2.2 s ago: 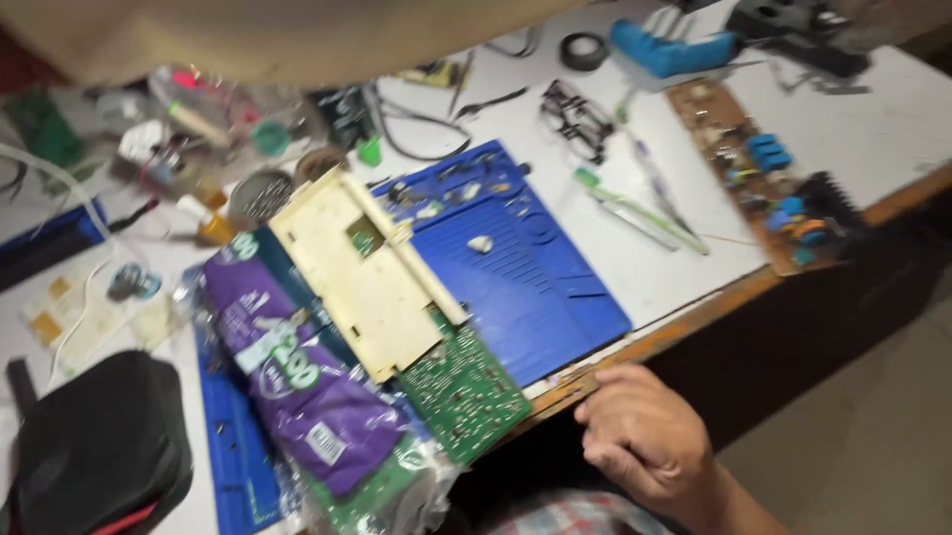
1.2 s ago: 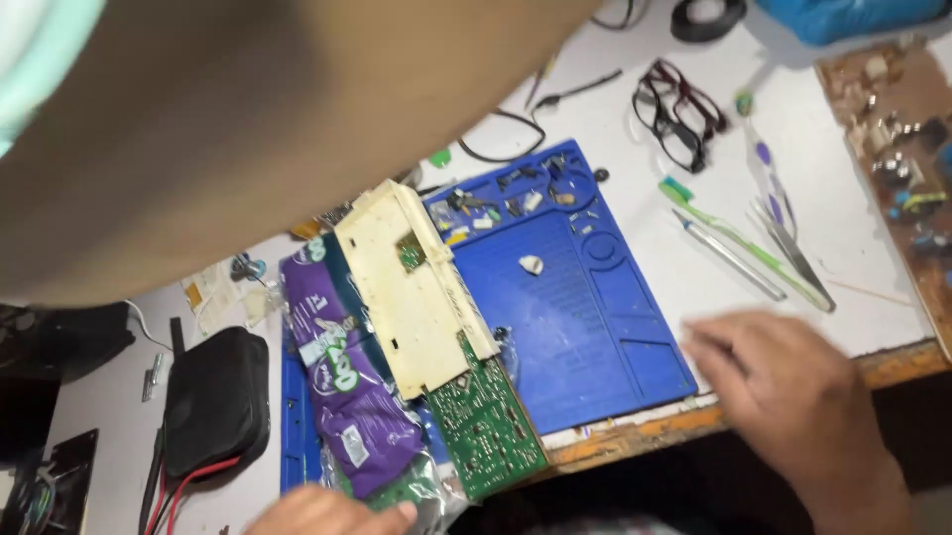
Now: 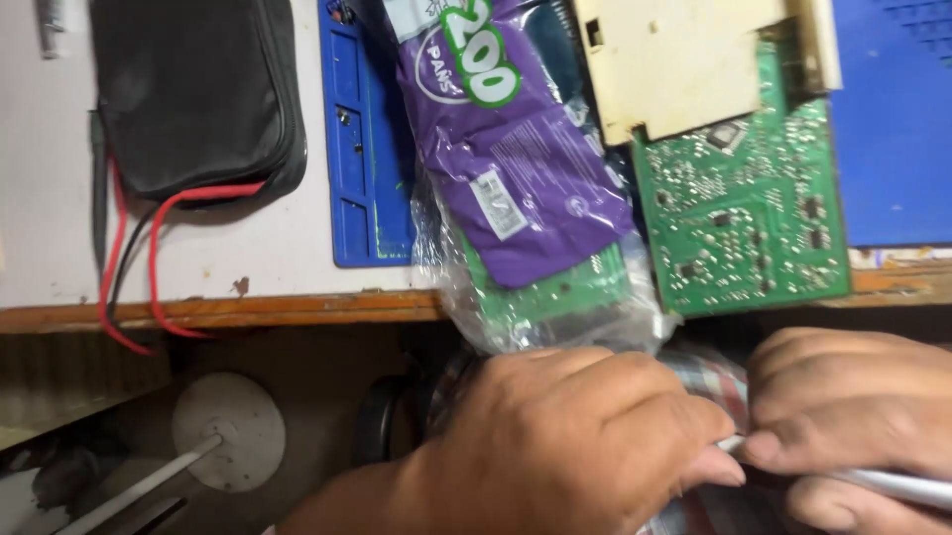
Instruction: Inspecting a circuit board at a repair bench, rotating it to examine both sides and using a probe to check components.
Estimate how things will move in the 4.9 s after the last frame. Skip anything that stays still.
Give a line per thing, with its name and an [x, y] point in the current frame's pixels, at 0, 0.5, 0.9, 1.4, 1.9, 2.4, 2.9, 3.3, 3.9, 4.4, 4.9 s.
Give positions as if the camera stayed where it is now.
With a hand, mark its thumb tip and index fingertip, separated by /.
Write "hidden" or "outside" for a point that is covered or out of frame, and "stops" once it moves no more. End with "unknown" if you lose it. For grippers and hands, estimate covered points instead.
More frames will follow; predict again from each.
silver craft knife with blue collar: [863, 477] [839, 358] [810, 375] [796, 353] [785, 342] [789, 346] outside outside outside outside outside
long brown and green circuit board with heatsink and blue capacitors: outside outside outside outside outside outside outside outside outside outside [906, 191]
left hand: [749, 467]/[696, 428] [676, 154]/[674, 177] [718, 143]/[695, 168] [707, 152]/[709, 165] [708, 143]/[714, 157] [713, 149]/[721, 158] [629, 177]/[729, 163] [671, 249]/[740, 186] [910, 437]/outside unknown
right hand: [839, 514]/[793, 442] [823, 381]/[814, 360] [776, 375]/[805, 349] [740, 330]/[767, 311] [725, 307]/[751, 285] [724, 311]/[744, 309] [931, 351]/[939, 314] outside outside outside outside

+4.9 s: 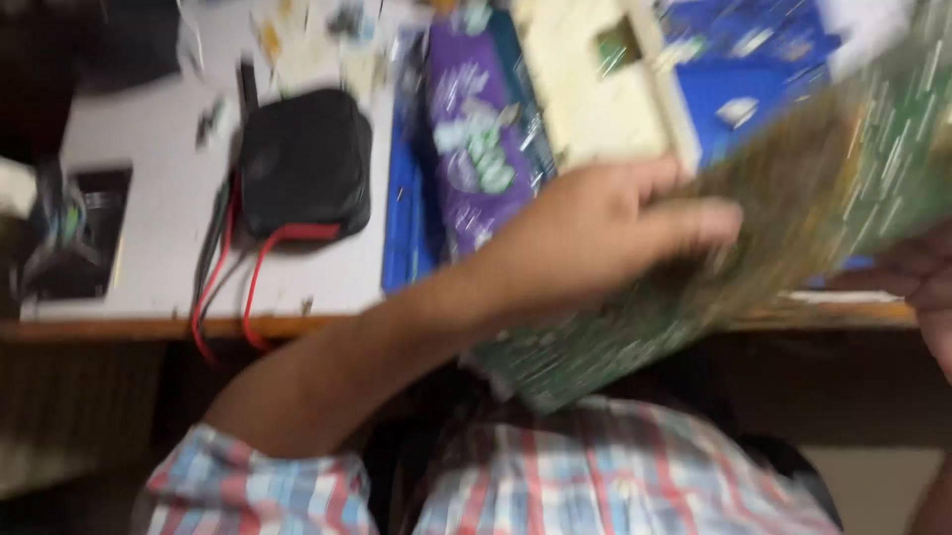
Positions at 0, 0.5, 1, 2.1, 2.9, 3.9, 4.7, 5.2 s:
silver craft knife with blue collar: outside [761, 312] [776, 322] [775, 317] [775, 315] [776, 317] outside hidden
long brown and green circuit board with heatsink and blue capacitors: [751, 230] [601, 116] [608, 126] [610, 136] [610, 135] [610, 136] outside hidden
left hand: [737, 222]/[713, 194] [552, 53]/[571, 70] [569, 88]/[579, 71] [583, 94]/[592, 82] [583, 94]/[593, 81] [585, 93]/[592, 79] outside [624, 184]/[633, 156]
right hand: [909, 271]/[891, 215] [681, 326]/[731, 254] [698, 338]/[744, 274] [706, 339]/[737, 274] [707, 338]/[736, 274] [707, 339]/[738, 275] outside unknown

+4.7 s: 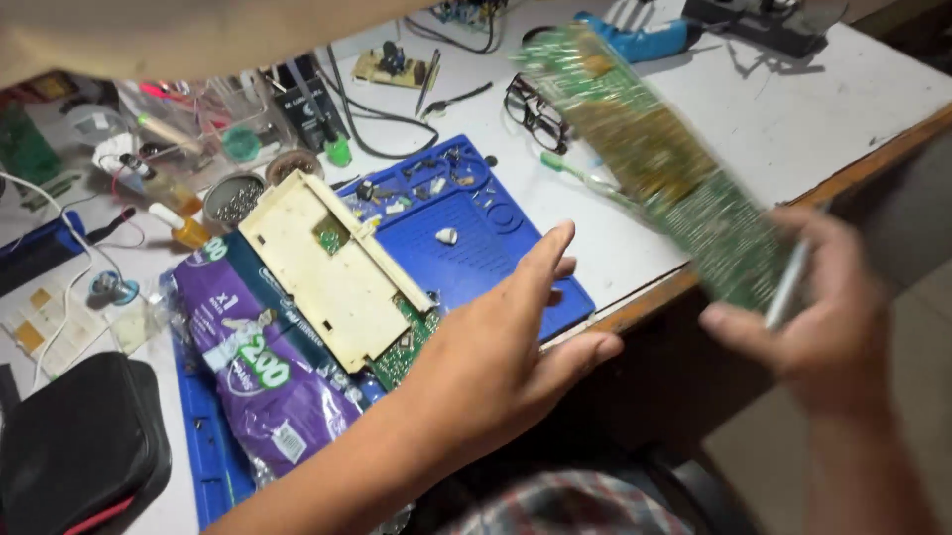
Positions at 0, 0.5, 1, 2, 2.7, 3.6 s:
silver craft knife with blue collar: [788, 282] hidden hidden [491, 427] [493, 426] [484, 421]
left hand: [611, 351]/[568, 229] [362, 344]/[349, 326] [375, 325]/[402, 316] [395, 356]/[420, 311] [405, 367]/[422, 309] [402, 367]/[422, 309]

